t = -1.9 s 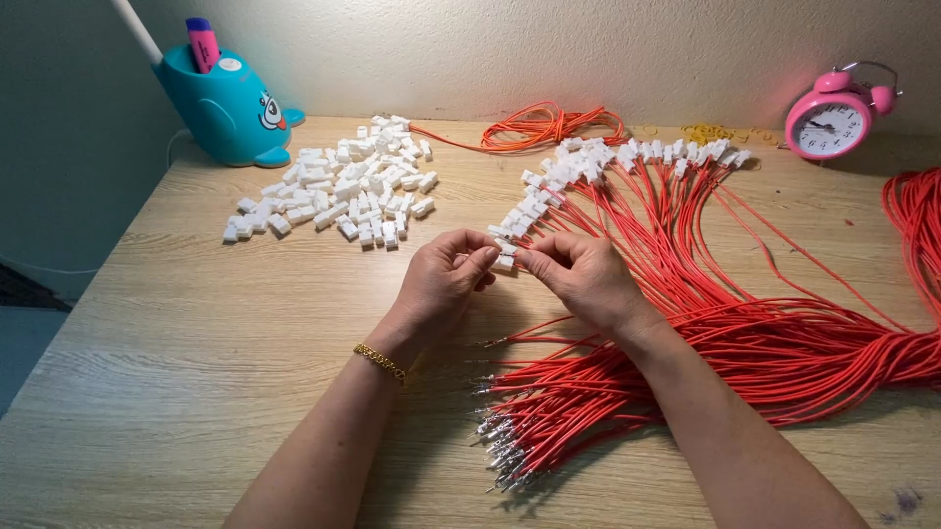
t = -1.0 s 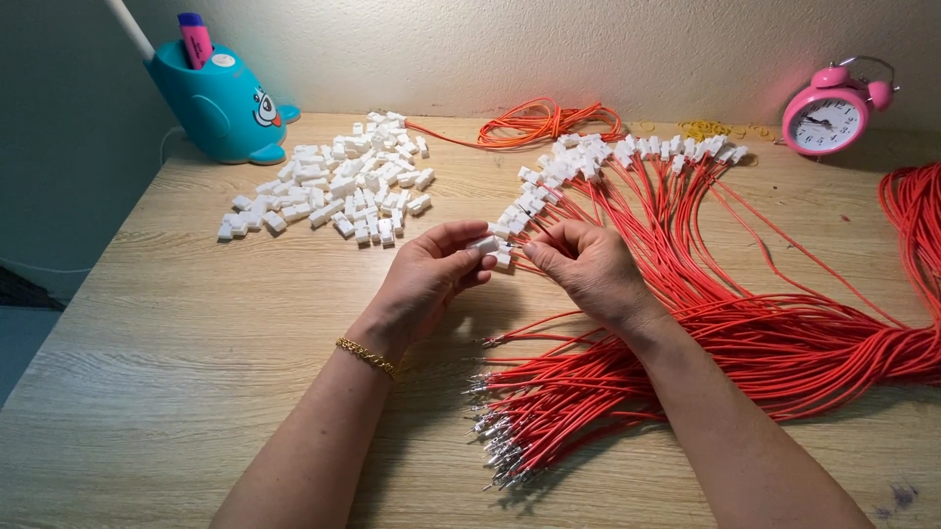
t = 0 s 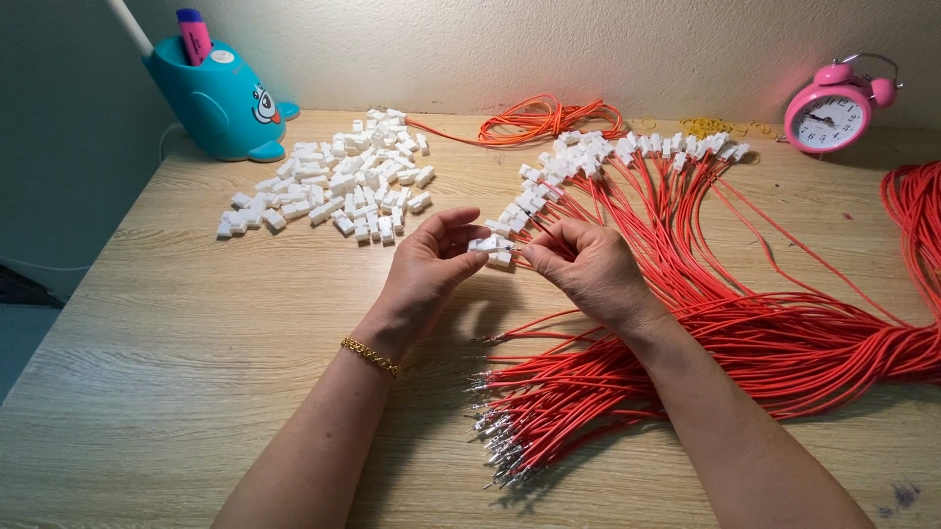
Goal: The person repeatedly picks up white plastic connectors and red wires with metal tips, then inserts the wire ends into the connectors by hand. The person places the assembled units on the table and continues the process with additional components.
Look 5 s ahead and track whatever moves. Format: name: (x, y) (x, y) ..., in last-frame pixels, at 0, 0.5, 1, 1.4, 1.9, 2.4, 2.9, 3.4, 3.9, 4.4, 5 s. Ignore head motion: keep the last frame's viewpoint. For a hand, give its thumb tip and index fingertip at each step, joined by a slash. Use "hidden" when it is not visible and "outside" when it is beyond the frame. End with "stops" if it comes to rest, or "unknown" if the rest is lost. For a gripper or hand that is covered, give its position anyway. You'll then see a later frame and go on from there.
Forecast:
white plastic connector: (482, 245) (494, 249) (498, 252) (496, 252) (498, 254) (486, 255) (500, 255) (524, 254) (524, 254) hidden hidden
red wire with metal tip: (518, 250) (517, 254) (518, 255) (517, 256) (517, 257) (510, 256) (522, 255) (547, 253) (547, 253) hidden hidden
bunch of red wires with white connectors: (565, 213) (565, 213) (565, 213) (565, 213) (565, 213) (565, 213) (565, 213) (565, 213) (555, 232) (555, 214) (560, 212)
left hand: (492, 256)/(475, 210) (502, 262)/(490, 214) (505, 261)/(495, 221) (504, 264)/(498, 223) (511, 267)/(502, 228) (507, 264)/(500, 225) (417, 200)/(418, 201) (420, 201)/(416, 201) (459, 238)/(458, 235) (451, 243)/(451, 237) (477, 251)/(479, 229)
right hand: (532, 255)/(532, 250) (529, 259)/(527, 255) (523, 263)/(523, 259) (522, 263)/(520, 258) (517, 261)/(519, 258) (525, 252)/(526, 255) (524, 259)/(517, 251) (551, 245)/(544, 244) (542, 270)/(560, 230) (549, 259)/(571, 256) (567, 208)/(563, 210)

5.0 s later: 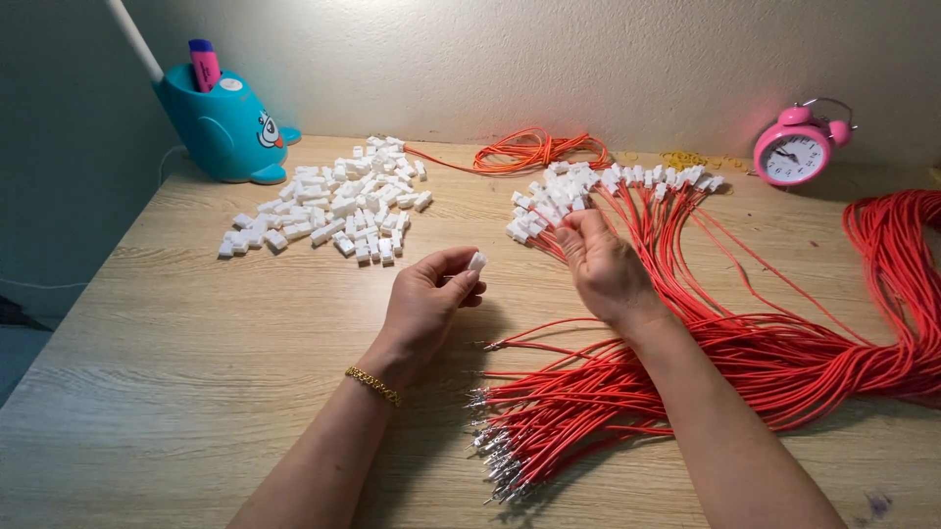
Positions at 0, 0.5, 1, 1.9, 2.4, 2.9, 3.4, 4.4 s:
red wire with metal tip: hidden (512, 260) (513, 268) (510, 278) (510, 274) (509, 278) (504, 280) (520, 271)
left hand: (477, 271)/(478, 251) (467, 271)/(473, 255) (461, 263)/(467, 259) (471, 266)/(475, 262) (472, 265)/(474, 261) (469, 262)/(475, 262) (473, 265)/(476, 264) (413, 260)/(411, 271)
right hand: (562, 232)/(557, 233) (522, 267)/(514, 268) (530, 276)/(527, 270) (523, 278)/(518, 274) (521, 279)/(517, 275) (518, 281)/(514, 278) (511, 281)/(512, 276) (520, 340)/(527, 334)

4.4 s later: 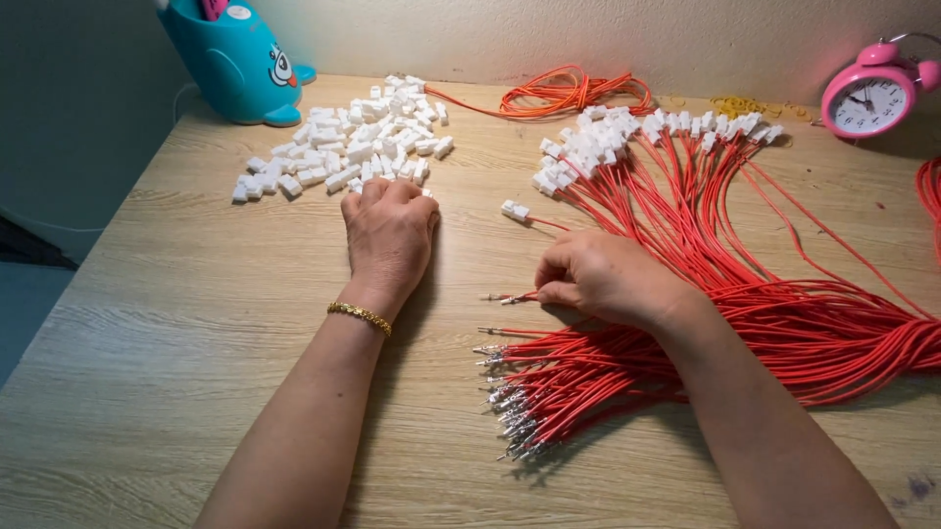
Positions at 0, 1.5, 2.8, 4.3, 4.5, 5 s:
white plastic connector: (426, 194) (492, 218) (503, 222) (515, 228) stops
red wire with metal tip: (532, 297) (541, 234) stops
left hand: (432, 210)/(430, 222) (484, 216)/(489, 200) (494, 205)/(494, 211) (500, 214)/(509, 210) stops
right hand: (543, 298)/(550, 292) (548, 235)/(546, 245) (552, 237)/(547, 242) (548, 241)/(550, 245) stops

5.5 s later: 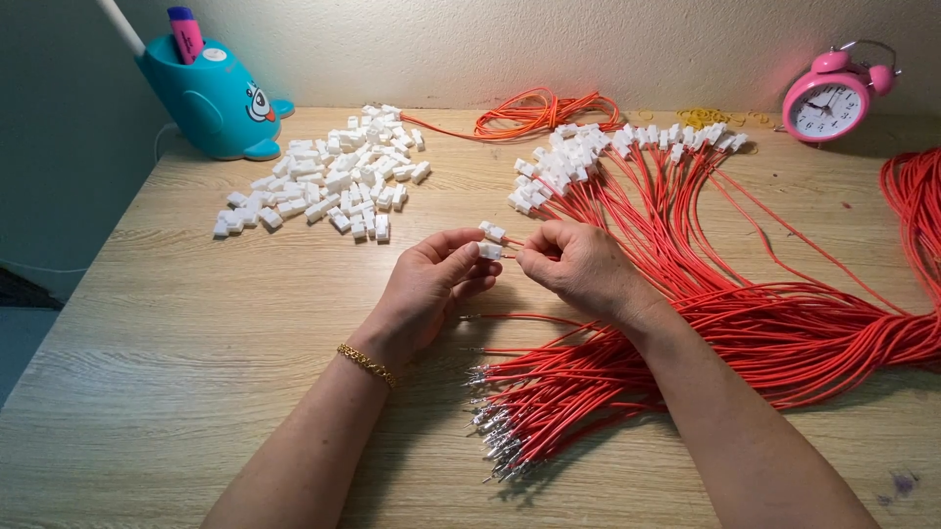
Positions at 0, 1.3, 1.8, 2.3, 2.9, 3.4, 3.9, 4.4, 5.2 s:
white plastic connector: hidden hidden hidden hidden (397, 224) (438, 234) (463, 244) stops
red wire with metal tip: (506, 316) (506, 316) (506, 316) (506, 316) (499, 318) (516, 263) (525, 248) (520, 249) (513, 250)
left hand: (477, 244)/(484, 233) (472, 239)/(479, 236) (479, 241)/(486, 236) (400, 233)/(389, 209) (397, 241)/(388, 229) (431, 243)/(435, 210) (465, 254)/(469, 226) (470, 259)/(469, 224) (454, 246)/(460, 225)
right hand: (522, 261)/(527, 265) (519, 261)/(517, 260) (511, 260)/(510, 261) (527, 246)/(529, 229) (501, 315)/(519, 311) (524, 264)/(527, 266) (537, 248)/(531, 251) (535, 251)/(528, 261) (525, 254)/(524, 257)

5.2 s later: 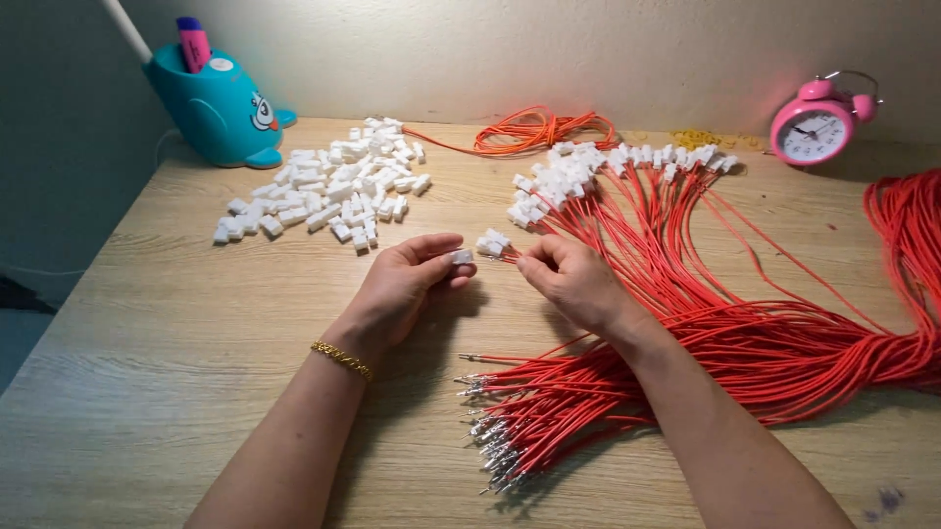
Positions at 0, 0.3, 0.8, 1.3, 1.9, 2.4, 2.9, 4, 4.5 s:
white plastic connector: (462, 257) (465, 259) (467, 261) (478, 265) (482, 266) (483, 266) (491, 246) (491, 256) (491, 256)
red wire with metal tip: (500, 360) (500, 360) (500, 360) (500, 360) (500, 360) (500, 360) (500, 360) (501, 374) (497, 325)
left hand: (454, 258)/(460, 238) (457, 259)/(463, 240) (459, 261)/(465, 242) (469, 264)/(473, 246) (474, 262)/(480, 248) (477, 262)/(482, 249) (397, 246)/(390, 216) (406, 253)/(407, 244) (414, 255)/(413, 256)
right hand: (523, 268)/(521, 270) (524, 269)/(524, 273) (523, 269)/(521, 278) (517, 270)/(520, 283) (513, 271)/(516, 284) (510, 270)/(510, 279) (526, 256)/(518, 252) (490, 385)/(513, 373) (499, 341)/(507, 350)

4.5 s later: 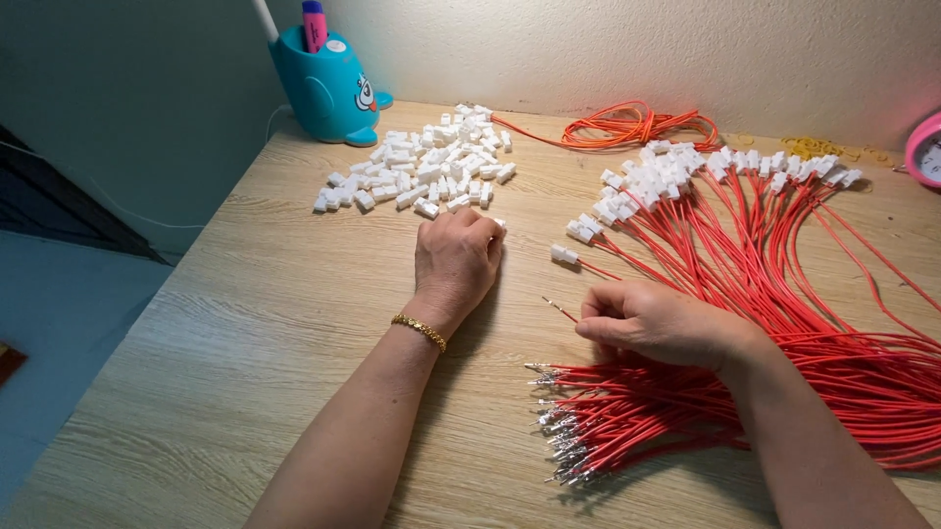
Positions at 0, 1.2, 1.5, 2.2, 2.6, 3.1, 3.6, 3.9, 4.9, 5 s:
white plastic connector: (498, 225) (541, 238) (566, 259) (588, 265) (555, 240) (553, 244) (555, 243) (557, 243) (571, 250) (571, 251)
red wire with metal tip: (573, 319) (590, 262) (595, 256) (599, 244) (591, 254) (583, 260) stops
left hand: (496, 240)/(495, 241) (539, 251)/(553, 216) (564, 274)/(571, 244) (581, 261)/(594, 244) (563, 244)/(559, 226) (544, 230)/(540, 225) (547, 232)/(543, 226) (549, 233)/(545, 225) (568, 242)/(559, 232) (566, 242)/(558, 231)
right hand: (578, 334)/(585, 344) (601, 277)/(595, 268) (597, 269)/(597, 262) (594, 252)/(604, 252) (592, 261)/(597, 259) (596, 266)/(589, 271) (595, 257)/(592, 273) (597, 258)/(595, 276) (598, 266)/(599, 277) (595, 266)/(597, 277)

